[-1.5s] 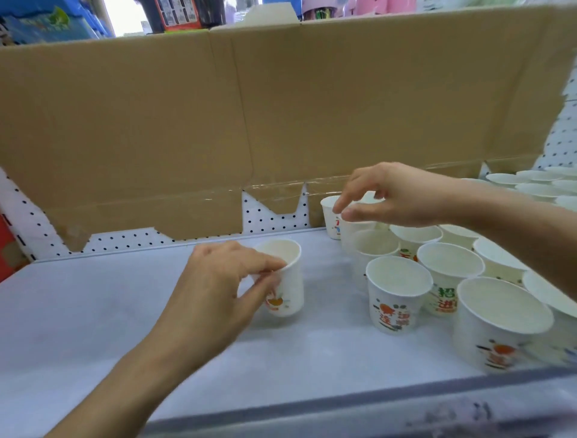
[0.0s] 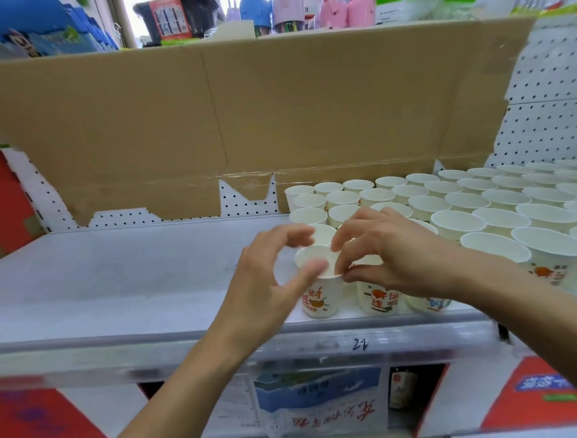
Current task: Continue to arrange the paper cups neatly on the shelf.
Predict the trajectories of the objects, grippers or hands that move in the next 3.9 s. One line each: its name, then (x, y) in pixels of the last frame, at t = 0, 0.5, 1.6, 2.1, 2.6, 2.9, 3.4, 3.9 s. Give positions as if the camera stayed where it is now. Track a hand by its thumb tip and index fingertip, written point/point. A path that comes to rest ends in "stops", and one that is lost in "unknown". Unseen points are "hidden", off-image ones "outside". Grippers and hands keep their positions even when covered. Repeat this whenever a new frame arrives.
white paper cup with orange print: (379, 289) (379, 289) (379, 289) (379, 289) (379, 289) (379, 289) (382, 281) (389, 283)
left hand: (328, 260)/(319, 232) (303, 244)/(313, 243) (276, 156)/(284, 178) (291, 213)/(283, 196) (297, 212)/(299, 208) (329, 257)/(335, 242) (338, 279)/(348, 265) (346, 281)/(351, 256)
right hand: (336, 277)/(331, 277) (331, 279)/(325, 278) (337, 268)/(320, 251) (385, 254)/(368, 252) (399, 268)/(379, 259) (396, 275)/(380, 263) (380, 275)/(376, 276) (402, 267)/(386, 256)

